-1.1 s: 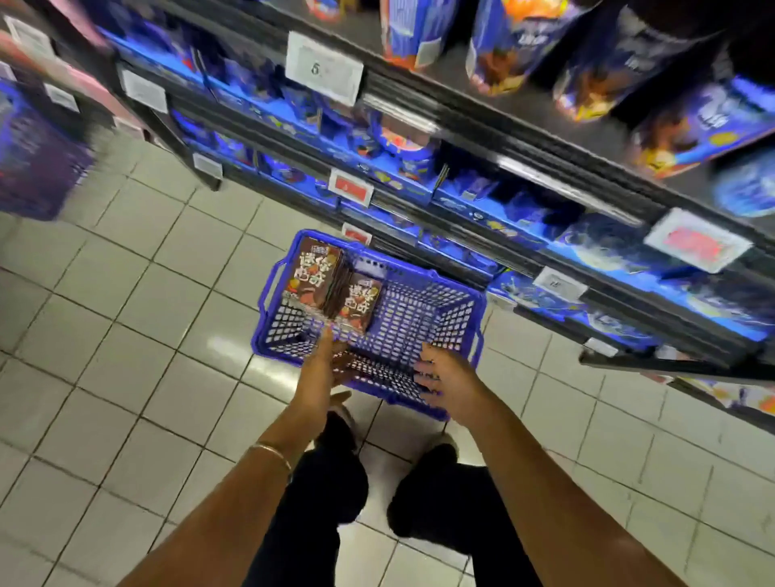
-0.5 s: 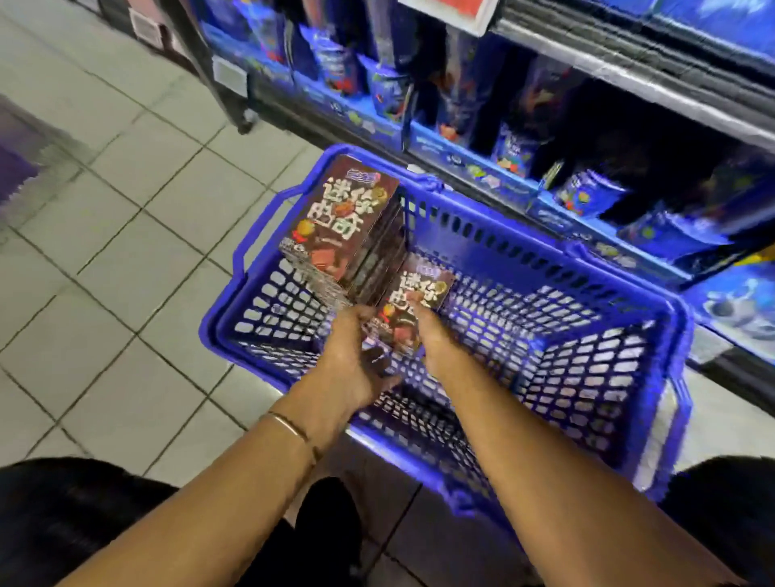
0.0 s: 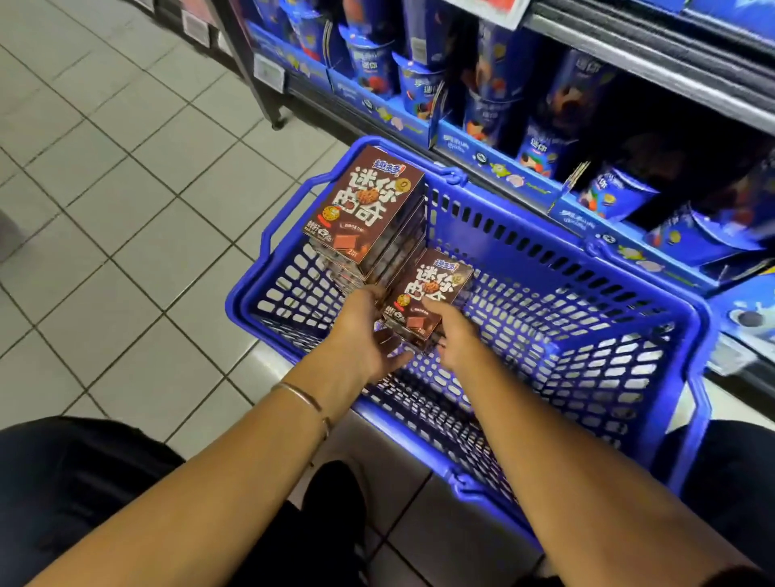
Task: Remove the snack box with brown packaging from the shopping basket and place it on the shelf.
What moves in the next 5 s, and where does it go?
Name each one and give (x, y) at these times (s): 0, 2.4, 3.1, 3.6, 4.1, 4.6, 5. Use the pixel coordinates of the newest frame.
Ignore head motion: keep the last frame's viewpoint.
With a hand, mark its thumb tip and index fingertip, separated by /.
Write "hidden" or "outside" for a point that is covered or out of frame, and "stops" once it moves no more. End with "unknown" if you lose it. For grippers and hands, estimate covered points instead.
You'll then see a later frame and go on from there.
brown mini cookie box: (429, 293) (358, 279) (500, 122) (429, 148) hidden hidden hidden
brown mini cookie box: hidden hidden (411, 172) (370, 196) outside hidden hidden
brown mini cookie box: (364, 206) (313, 153) (366, 195) hidden hidden hidden hidden
left hand: (392, 296)/(402, 312) (269, 103)/(310, 125) (361, 141)/(377, 174) (334, 111)/(415, 169) unknown
right hand: (415, 303)/(419, 316) (370, 240)/(380, 236) (499, 161)/(469, 148) (434, 181)/(408, 183) unknown

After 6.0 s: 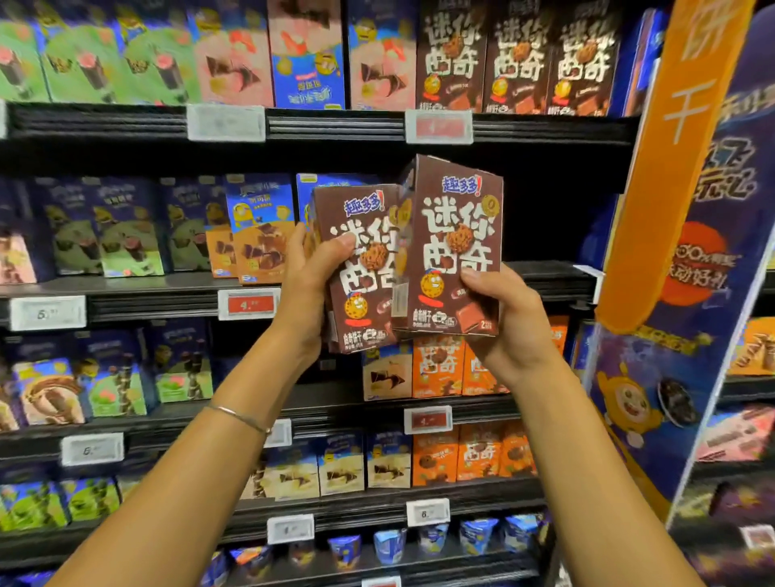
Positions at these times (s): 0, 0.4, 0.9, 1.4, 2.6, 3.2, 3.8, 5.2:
brown mini cookie box: (452, 248) (481, 211) (465, 220) (450, 218) hidden (474, 218) (474, 218) hidden
brown mini cookie box: (362, 266) (380, 231) (405, 221) (408, 225) (450, 229) (516, 222) (495, 219) (509, 206)
brown mini cookie box: hidden hidden hidden hidden hidden (434, 234) (434, 227) (453, 230)
left hand: (358, 243)/(338, 228) (375, 207)/(332, 191) (407, 207)/(369, 190) (409, 209)/(375, 191) (455, 193)/(391, 185) (427, 199)/(391, 189) (425, 192)/(404, 194) (367, 199)/(354, 175)
right hand: (459, 273)/(444, 252) (476, 229)/(486, 217) (471, 239)/(475, 238) (460, 236)/(466, 233) (461, 230)/(467, 206) (519, 217)/(539, 209) (506, 232)/(519, 230) (466, 220)/(466, 210)

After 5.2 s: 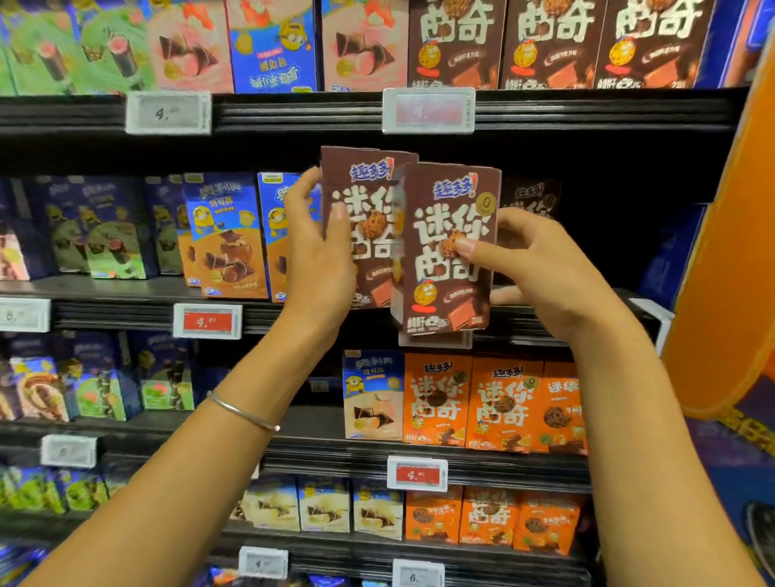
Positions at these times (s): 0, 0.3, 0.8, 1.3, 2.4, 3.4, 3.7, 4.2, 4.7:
brown mini cookie box: (446, 248) (454, 237) (466, 223) (472, 228) (472, 228) (472, 228) (472, 228) (472, 228) hidden
brown mini cookie box: (366, 228) (308, 230) (314, 231) (343, 236) (410, 231) (403, 236) (404, 238) (421, 228) hidden
left hand: (333, 204)/(321, 174) (262, 211)/(250, 183) (268, 214)/(259, 189) (298, 216)/(288, 188) (480, 228)/(443, 211) (468, 244)/(460, 175) (468, 242)/(462, 169) (462, 209)/(429, 179) outside
right hand: (456, 237)/(466, 222) (455, 228)/(487, 218) (425, 234)/(433, 242) (430, 204)/(451, 217) (499, 244)/(506, 247) (497, 237)/(515, 229) (492, 234)/(518, 230) (518, 207)/(528, 205) (299, 585)/(288, 586)

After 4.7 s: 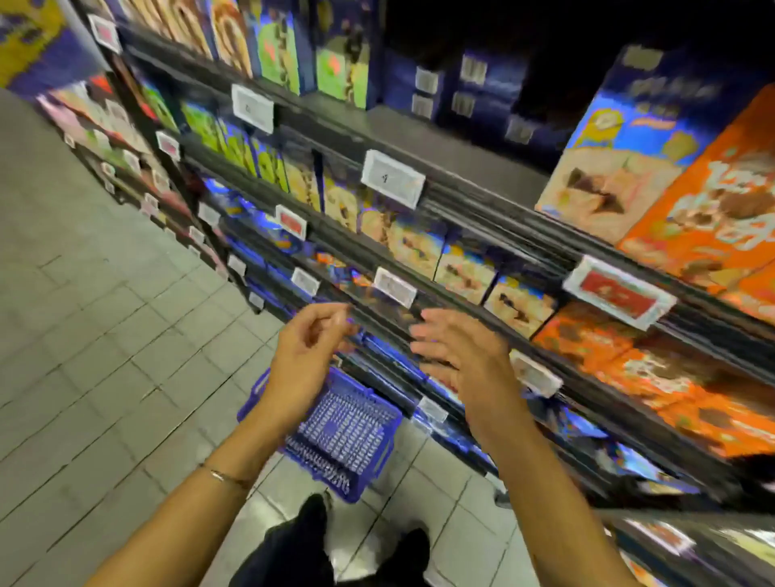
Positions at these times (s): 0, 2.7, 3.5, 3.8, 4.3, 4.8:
brown mini cookie box with small title: hidden (326, 404) (326, 408) (320, 401) (292, 376) (327, 326)
left hand: (342, 321)/(350, 315) (303, 399)/(293, 426) (319, 390)/(331, 405) (303, 380)/(325, 399) (254, 344)/(298, 360) (274, 290)/(329, 311)
right hand: (431, 323)/(420, 317) (330, 405)/(326, 411) (330, 398)/(322, 406) (323, 390)/(314, 398) (284, 352)/(276, 364) (311, 295)/(299, 307)

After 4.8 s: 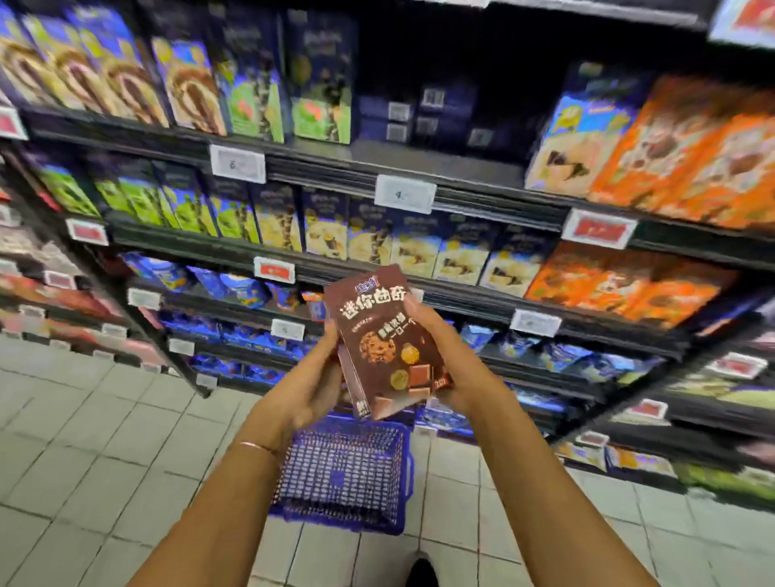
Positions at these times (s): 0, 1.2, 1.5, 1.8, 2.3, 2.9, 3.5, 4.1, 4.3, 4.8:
brown mini cookie box with small title: (385, 341) outside outside outside outside outside outside stops
left hand: (336, 323)/(374, 330) (711, 81)/(630, 74) (692, 60)/(750, 48) outside outside outside outside outside outside outside
right hand: (400, 305)/(380, 323) outside outside outside outside outside outside outside outside outside

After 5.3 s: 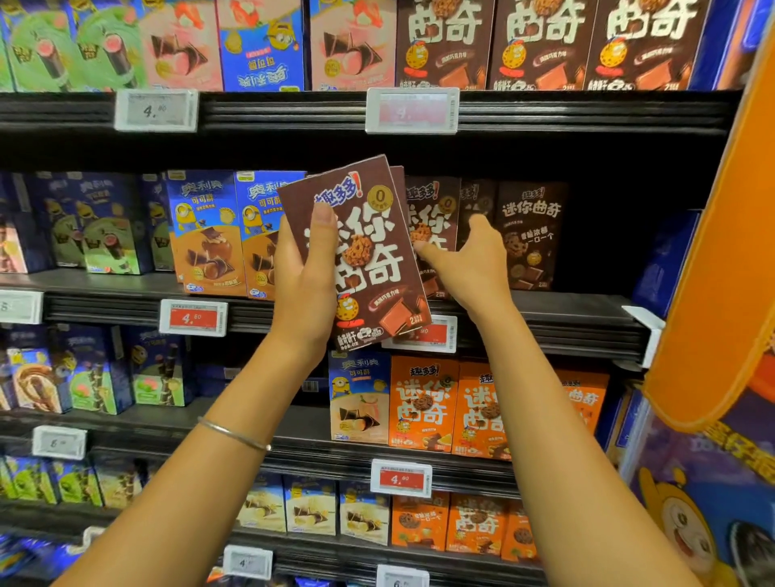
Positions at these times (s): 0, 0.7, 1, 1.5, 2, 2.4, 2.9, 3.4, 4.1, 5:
brown mini cookie box: (357, 254) (362, 251) (404, 237) (521, 243) (475, 238) stops
brown mini cookie box with small title: hidden hidden hidden (397, 223) (397, 224) (418, 227) (560, 234) (542, 240) stops
left hand: (323, 205)/(323, 202) (325, 203)/(328, 202) (378, 187)/(365, 179) (366, 184)/(363, 188) (365, 183)/(361, 185) (385, 185)/(383, 188) (491, 202)/(441, 169) (496, 238)/(442, 197) (481, 238)/(461, 181) (480, 238)/(453, 173)
right hand: (417, 238)/(453, 227) (425, 223)/(451, 234) (407, 233)/(433, 197) (514, 238)/(550, 215) (471, 232)/(504, 234) (490, 211)/(497, 214) (585, 235)/(599, 225) (534, 235)/(569, 237) (514, 239)/(523, 243) (515, 242)/(525, 241)

